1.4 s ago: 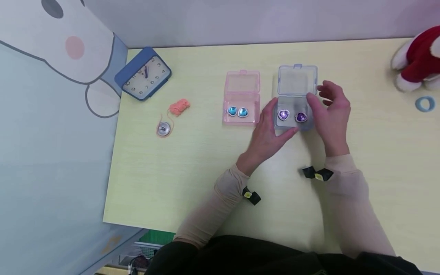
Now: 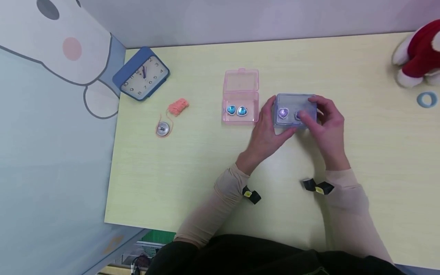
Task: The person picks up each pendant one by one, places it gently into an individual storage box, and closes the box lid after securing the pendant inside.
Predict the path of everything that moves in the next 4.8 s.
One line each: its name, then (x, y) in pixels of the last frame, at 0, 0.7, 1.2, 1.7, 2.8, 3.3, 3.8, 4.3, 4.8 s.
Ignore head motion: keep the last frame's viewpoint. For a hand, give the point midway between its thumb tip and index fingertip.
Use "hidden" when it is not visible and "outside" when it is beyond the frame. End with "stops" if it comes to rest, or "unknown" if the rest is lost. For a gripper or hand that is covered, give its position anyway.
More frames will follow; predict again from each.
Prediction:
left hand: (288, 112) (288, 112) (288, 112) (287, 115) (224, 103) (231, 105) (233, 105) stops
right hand: (307, 103) (304, 107) (304, 107) (312, 104) (259, 78) (253, 70) (260, 65) (249, 92) (238, 110)

